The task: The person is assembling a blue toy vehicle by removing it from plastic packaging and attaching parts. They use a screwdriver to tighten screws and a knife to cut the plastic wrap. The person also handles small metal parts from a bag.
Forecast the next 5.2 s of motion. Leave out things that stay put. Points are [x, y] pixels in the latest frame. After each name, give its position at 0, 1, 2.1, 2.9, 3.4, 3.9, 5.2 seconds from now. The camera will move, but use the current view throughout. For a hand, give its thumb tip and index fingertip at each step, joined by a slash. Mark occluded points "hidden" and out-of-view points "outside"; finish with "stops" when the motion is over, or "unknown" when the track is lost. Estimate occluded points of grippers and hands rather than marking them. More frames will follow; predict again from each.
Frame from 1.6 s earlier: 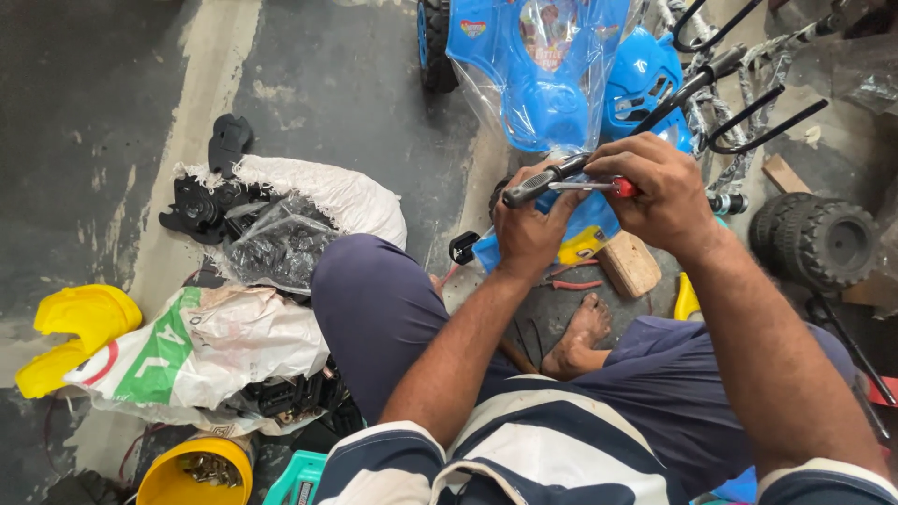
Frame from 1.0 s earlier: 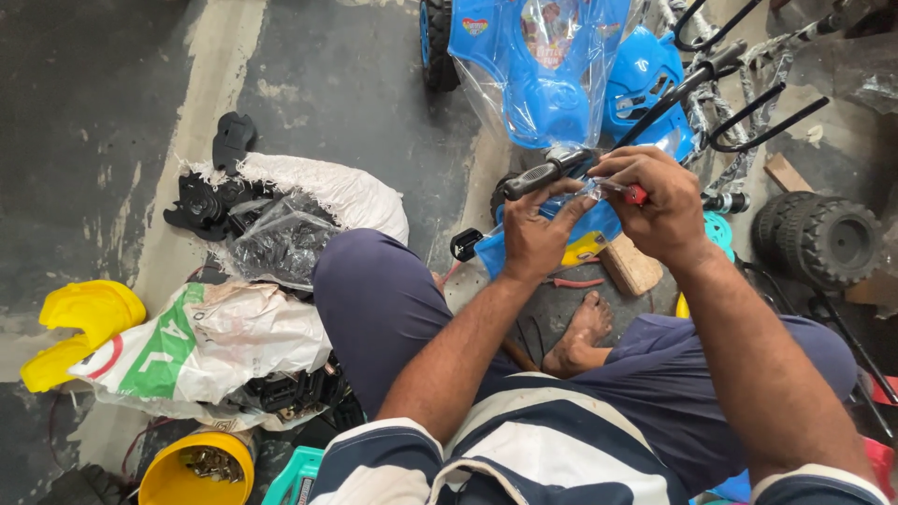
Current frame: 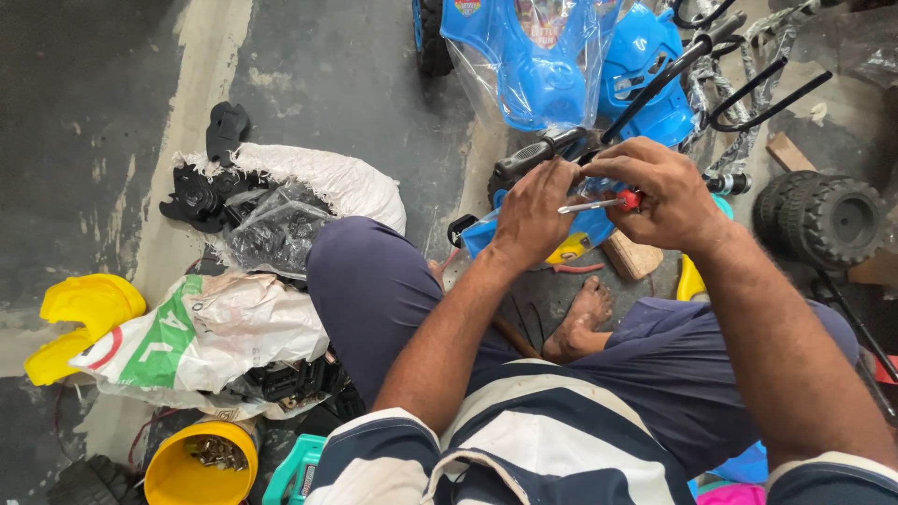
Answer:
red-handled screwdriver: [612, 202] [628, 186] [598, 165] [584, 157] [587, 150] [640, 171] [624, 201]
blue front fairing in plastic wrap: [578, 229] [593, 226] [582, 209] [560, 206] [560, 200] [574, 173] [584, 172]
black toy handlebar: [533, 154] [529, 161] [534, 166] [521, 155] [510, 161] [509, 151] [509, 153]
left hand: [578, 196]/[577, 170] [596, 202]/[587, 186] [580, 189]/[563, 192] [567, 172]/[554, 130] [551, 162]/[541, 137] [548, 151]/[532, 126] [551, 150]/[534, 126]
right hand: [611, 203]/[585, 169] [615, 191]/[601, 169] [593, 162]/[586, 141] [583, 156]/[576, 135] [572, 155]/[575, 133] [606, 192]/[617, 169] [638, 230]/[628, 199]

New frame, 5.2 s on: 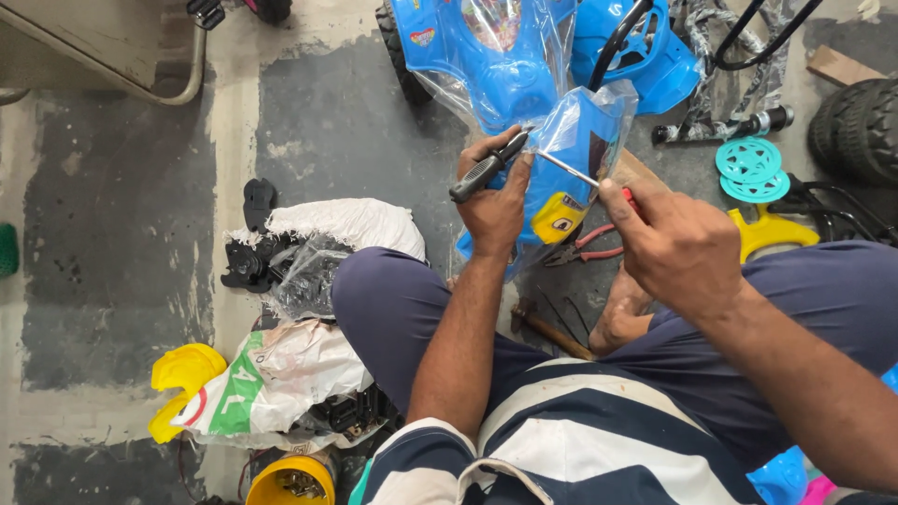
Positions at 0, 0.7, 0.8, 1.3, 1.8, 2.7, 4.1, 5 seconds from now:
red-handled screwdriver: [603, 188] [600, 203] [604, 210] [595, 212] [595, 211] [598, 218] [602, 212] [600, 220]
black toy handlebar: [490, 166] [492, 170] [491, 168] [491, 173] [496, 170] [498, 176] [500, 178] [499, 186]
left hand: [528, 155]/[507, 136] [531, 157]/[509, 139] [530, 158]/[510, 140] [527, 160]/[509, 143] [536, 162]/[517, 139] [539, 166]/[519, 141] [541, 174]/[520, 147] [542, 174]/[519, 150]
right hand: [624, 213]/[606, 185] [614, 219]/[609, 200] [611, 220]/[604, 199] [607, 227]/[609, 205] [608, 224]/[602, 208] [609, 230]/[613, 210] [609, 237]/[613, 216] [615, 231]/[619, 211]

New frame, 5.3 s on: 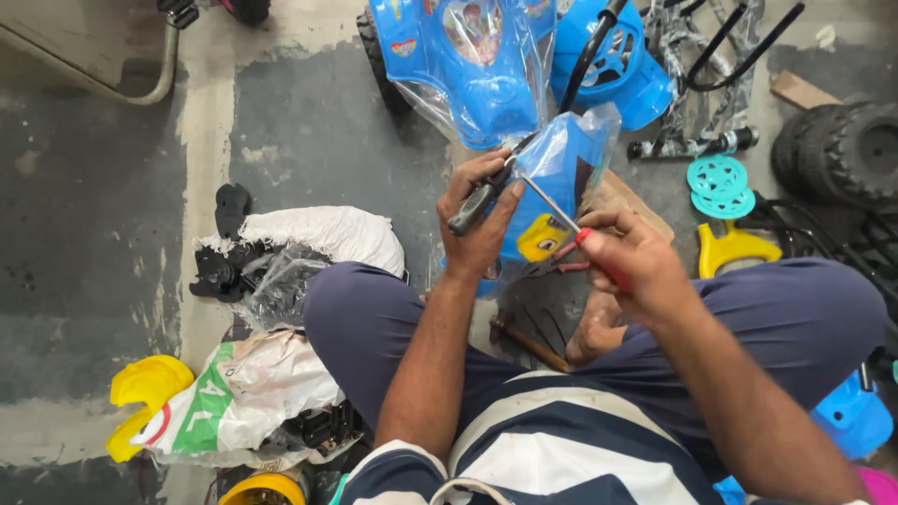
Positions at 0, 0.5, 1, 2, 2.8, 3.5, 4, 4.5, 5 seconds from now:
blue front fairing in plastic wrap: [551, 188] [553, 186] [555, 175] [439, 285] [439, 285] [439, 285] [439, 285] [439, 285] hidden
white sack with green and red print: [244, 394] [244, 394] [244, 394] [244, 394] [231, 373] [264, 352] [267, 351] [245, 359] [247, 350]
left hand: [521, 182]/[501, 160] [525, 179]/[505, 159] [523, 172]/[503, 153] [361, 391]/[351, 393] [322, 275]/[309, 283] [331, 345]/[326, 348] [344, 346]/[331, 353] [321, 332]/[319, 326] [335, 295]/[338, 296]
right hand: [589, 244]/[588, 221] [603, 228]/[592, 220] [598, 240]/[590, 216] [542, 305]/[537, 294] [543, 299]/[531, 278] [550, 300]/[547, 281] [530, 296]/[523, 277] [507, 278]/[507, 265] [354, 342]/[344, 325]

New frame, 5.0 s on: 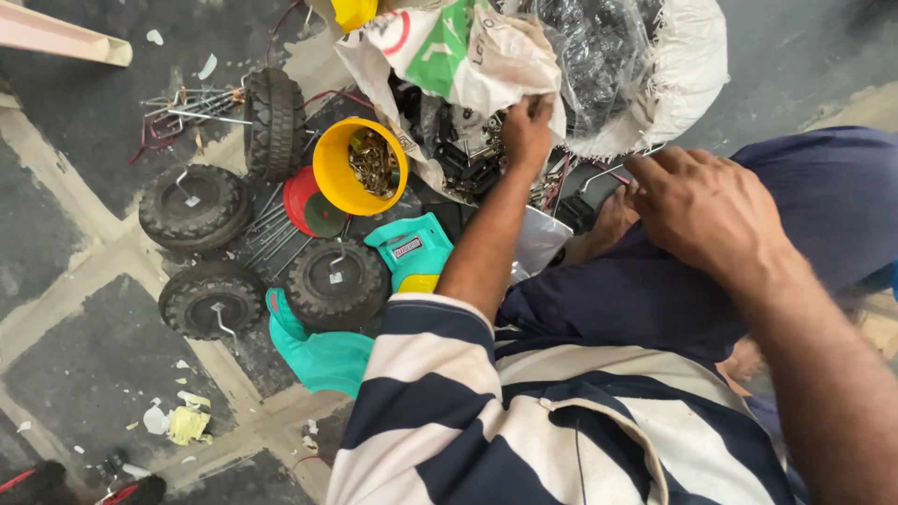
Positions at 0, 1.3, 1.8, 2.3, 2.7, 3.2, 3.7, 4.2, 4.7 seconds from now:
white sack with green and red print: [463, 59] [491, 61] [496, 57] [508, 56] [512, 54] [510, 52] [508, 51] stops
left hand: [547, 102]/[544, 105] [513, 131]/[511, 131] [490, 148]/[492, 140] [503, 146]/[492, 137] [494, 147]/[489, 141] [494, 145]/[497, 142] [492, 155]/[499, 142] [489, 144]/[493, 138] [489, 137]/[487, 130]
right hand: [631, 199]/[634, 171] [564, 157]/[569, 157] [578, 137]/[587, 152] [586, 139]/[596, 156] [586, 142]/[593, 152] stops

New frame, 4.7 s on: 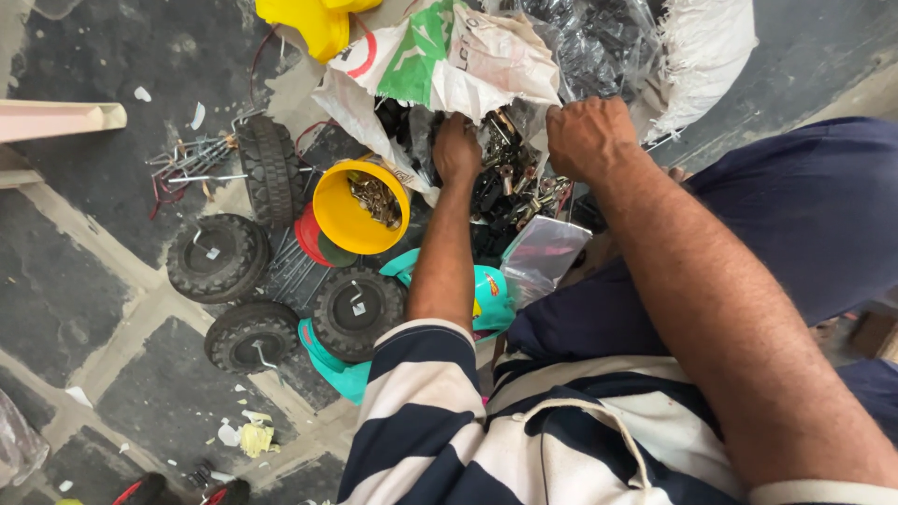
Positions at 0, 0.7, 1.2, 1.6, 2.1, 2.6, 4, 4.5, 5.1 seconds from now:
white sack with green and red print: [449, 62] [443, 66] [445, 64] [447, 69] [449, 69] [525, 217] [458, 91] [458, 86] [430, 56]
left hand: [472, 131]/[468, 123] [472, 144]/[474, 140] [473, 129]/[467, 128] [469, 124]/[469, 125] [492, 145]/[497, 136] [715, 219]/[731, 205] [517, 127]/[514, 122] [488, 134]/[484, 128] [537, 82]/[540, 77]
right hand: [562, 134]/[572, 136] [566, 137]/[575, 138] [563, 140]/[567, 139] [560, 140]/[563, 139] [554, 134]/[532, 117] [799, 273]/[810, 265] [644, 239]/[650, 236] [658, 237]/[663, 232] [552, 155]/[521, 133]

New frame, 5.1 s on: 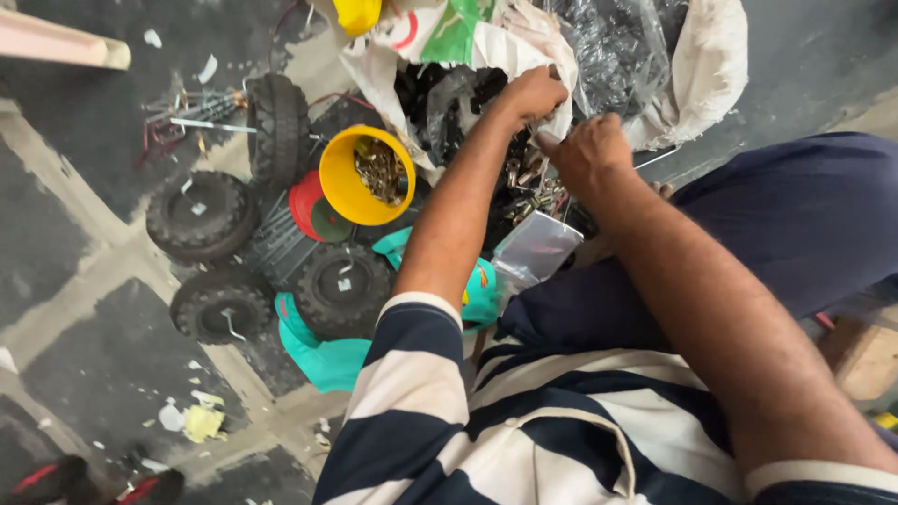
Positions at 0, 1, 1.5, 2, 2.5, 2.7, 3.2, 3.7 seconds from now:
white sack with green and red print: [470, 49] [492, 54] [487, 53] [487, 51] [485, 54] [489, 54] [486, 80] [486, 80]
left hand: [561, 94]/[562, 92] [500, 138]/[500, 122] [494, 137]/[501, 121] [482, 136]/[492, 126] [502, 147]/[505, 139] [511, 133]/[506, 131] [607, 140]/[624, 136] outside
right hand: [570, 156]/[543, 132] [596, 125]/[606, 118] [593, 127]/[604, 117] [594, 125]/[603, 121] [591, 130]/[595, 118] [587, 143]/[577, 121] [659, 168]/[651, 139] outside

